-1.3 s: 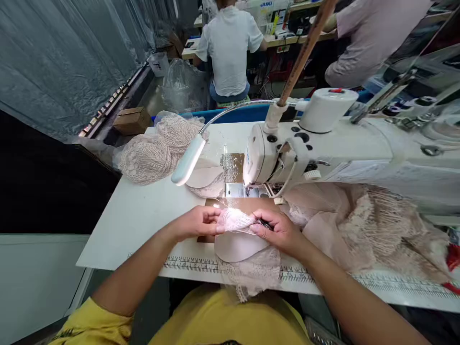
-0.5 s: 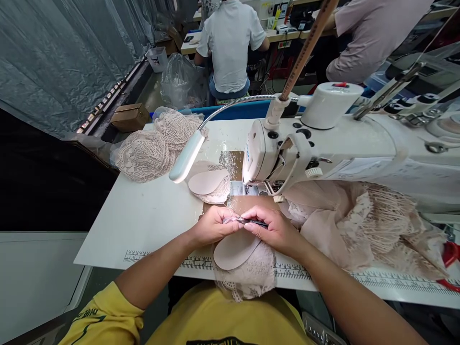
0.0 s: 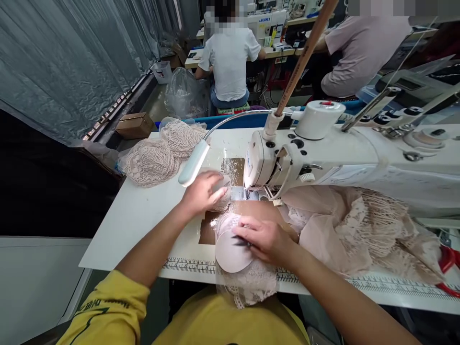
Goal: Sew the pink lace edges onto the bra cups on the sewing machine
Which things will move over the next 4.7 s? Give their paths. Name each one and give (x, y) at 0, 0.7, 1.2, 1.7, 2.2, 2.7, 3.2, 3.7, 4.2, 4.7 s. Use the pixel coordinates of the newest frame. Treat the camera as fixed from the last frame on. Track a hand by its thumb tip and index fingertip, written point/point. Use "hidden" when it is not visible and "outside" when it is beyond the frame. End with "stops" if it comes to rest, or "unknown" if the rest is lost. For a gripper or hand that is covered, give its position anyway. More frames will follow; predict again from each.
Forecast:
pink lace bra cup with foam pad: (243, 259) (260, 262) (258, 264) (259, 265) (259, 266) (263, 267) (262, 271) stops
pink lace bra cup with foam pad: (214, 190) (201, 230) (202, 236) (204, 238) (205, 237) (209, 236) (205, 229) (207, 227) (209, 229) (209, 231)
black thread snips: (242, 241) (246, 213) (243, 211) (245, 211) (241, 210) (248, 212) (242, 212) (241, 211) (239, 212) (244, 211)
left hand: (225, 189)/(224, 182) (222, 202)/(216, 208) (235, 219)/(227, 217) (232, 214)/(231, 218) (234, 217)/(228, 222) (211, 224)/(212, 219) (223, 212)/(222, 210) (228, 208)/(227, 211) (234, 212)/(230, 215) (233, 212)/(231, 214)
right hand: (248, 241)/(234, 234) (237, 217)/(233, 207) (231, 213)/(228, 214) (239, 213)/(235, 209) (235, 211)/(233, 213) (236, 214)/(240, 221) (233, 213)/(231, 212) (236, 212)/(232, 206) (233, 213)/(229, 208) (238, 207)/(236, 206)

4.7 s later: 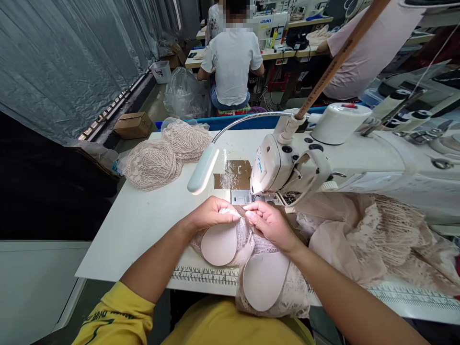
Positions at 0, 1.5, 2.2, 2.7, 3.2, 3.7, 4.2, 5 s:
pink lace bra cup with foam pad: (221, 242) (224, 237) (234, 222) (230, 217) (233, 218) (233, 217) (234, 211) (232, 202)
black thread snips: (253, 217) (261, 216) (266, 216) (261, 222) (259, 227) (260, 229) (257, 223) (260, 223)
left hand: (241, 219)/(238, 220) (234, 213)/(229, 216) (256, 236)/(255, 221) (249, 227)/(250, 209) (244, 231)/(251, 222) (247, 226)/(255, 221) (251, 216)/(248, 213) (242, 210)/(254, 203)
right hand: (246, 213)/(244, 211) (250, 219)/(253, 220) (267, 216)/(258, 213) (265, 222)/(258, 220) (260, 225)/(254, 220) (266, 226)/(259, 226) (257, 224)/(255, 209) (257, 222)/(253, 215)

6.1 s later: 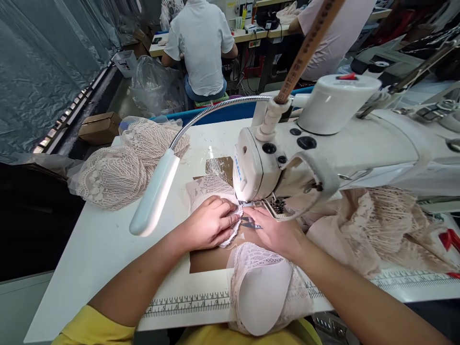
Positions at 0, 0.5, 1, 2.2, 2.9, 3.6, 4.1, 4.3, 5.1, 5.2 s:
pink lace bra cup with foam pad: (267, 290) (267, 290) (267, 290) (253, 278) (148, 136) (152, 144) stops
pink lace bra cup with foam pad: (213, 206) (213, 206) (213, 205) (200, 224) (109, 176) stops
black thread snips: (251, 223) (250, 227) (249, 232) (279, 268) (324, 263) (364, 258) outside outside (283, 247) (278, 241)
pink mesh and lace bra cup: hidden hidden hidden hidden hidden (331, 256) outside outside (132, 338) (124, 334)
pink mesh and lace bra cup: hidden hidden hidden hidden hidden (308, 205) (308, 205) (289, 262) (164, 325) (151, 330)
left hand: (235, 230)/(241, 219) (237, 230)/(242, 218) (235, 229)/(241, 219) (188, 222)/(186, 219) (107, 182)/(101, 172) (176, 256)/(182, 234) outside/(329, 339) outside (116, 311)/(124, 253) (119, 302)/(121, 246)
right hand: (247, 221)/(243, 211) (246, 226)/(241, 215) (244, 234)/(243, 220) (265, 259)/(263, 264) (142, 157)/(131, 152) (340, 258)/(337, 241) outside outside/(316, 336) unknown

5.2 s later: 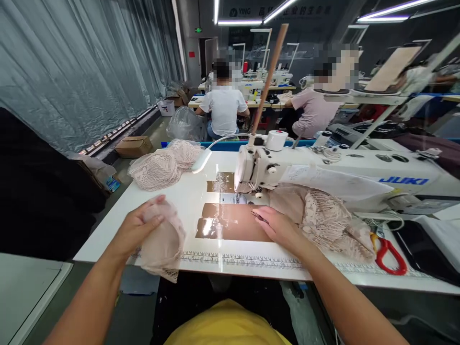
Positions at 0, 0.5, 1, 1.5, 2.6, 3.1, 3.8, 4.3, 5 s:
black thread snips: (260, 218) (220, 232) (255, 229) (281, 227) stops
pink mesh and lace bra cup: (161, 241) (187, 268) (198, 270) (229, 251) (264, 238) (233, 276) (227, 291) (218, 274) (221, 273)
pink mesh and lace bra cup: (167, 261) (195, 212) (164, 219) stops
left hand: (168, 215)/(166, 198) (204, 246)/(206, 238) (203, 238)/(214, 240) (232, 265)/(221, 224) (201, 244)/(196, 211) (214, 270)/(212, 278) (221, 281)/(222, 284) (209, 255)/(200, 273) (220, 273)/(218, 265)
right hand: (258, 220)/(252, 214) (211, 234)/(204, 234) (249, 230)/(245, 226) (230, 236)/(223, 231) (253, 266)/(247, 262) (262, 255)/(264, 257) (231, 282)/(223, 259) (234, 276)/(233, 285) (226, 269)/(226, 282)

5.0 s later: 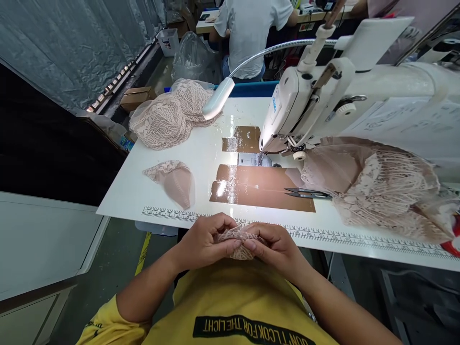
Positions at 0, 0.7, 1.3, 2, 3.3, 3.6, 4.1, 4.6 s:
pink mesh and lace bra cup: (239, 242) (241, 241) (244, 233) (209, 152) (239, 161) stops
left hand: (237, 242)/(235, 232) (239, 234)/(241, 236) (246, 241)/(241, 233) (211, 152)/(205, 160) (253, 169)/(261, 171) (249, 219)/(259, 222) (257, 165)/(261, 165) (252, 167)/(260, 156)
right hand: (245, 241)/(244, 251) (248, 228)/(249, 237) (249, 226)/(252, 233) (288, 183)/(279, 184) (273, 173)/(259, 169) (273, 171)/(259, 167) (274, 175)/(258, 168) (269, 173)/(258, 166)

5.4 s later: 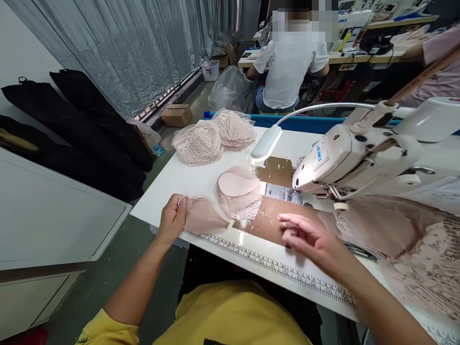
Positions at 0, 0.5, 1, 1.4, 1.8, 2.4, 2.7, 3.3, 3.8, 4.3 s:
pink mesh and lace bra cup: (239, 191) (241, 193) (212, 197) stops
pink mesh and lace bra cup: (204, 216) (291, 253) (275, 259) (275, 253) (263, 283) (264, 250) (266, 259) (275, 272) (280, 273) (285, 269)
left hand: (186, 200)/(186, 208) (256, 210)/(255, 205) (251, 274)/(261, 226) (243, 245)/(248, 246) (265, 267)/(274, 238) (269, 242)/(267, 235) (269, 263)/(265, 255) (268, 270)/(264, 265) (260, 267)/(264, 262) (273, 278)/(281, 251)
right hand: (285, 235)/(276, 217) (297, 260)/(289, 255) (290, 320)/(284, 312) (316, 268)/(322, 271) (280, 287)/(270, 281) (282, 267)/(274, 243) (320, 256)/(314, 242) (288, 267)/(289, 270) (284, 263)/(287, 271) (294, 257)/(302, 267)

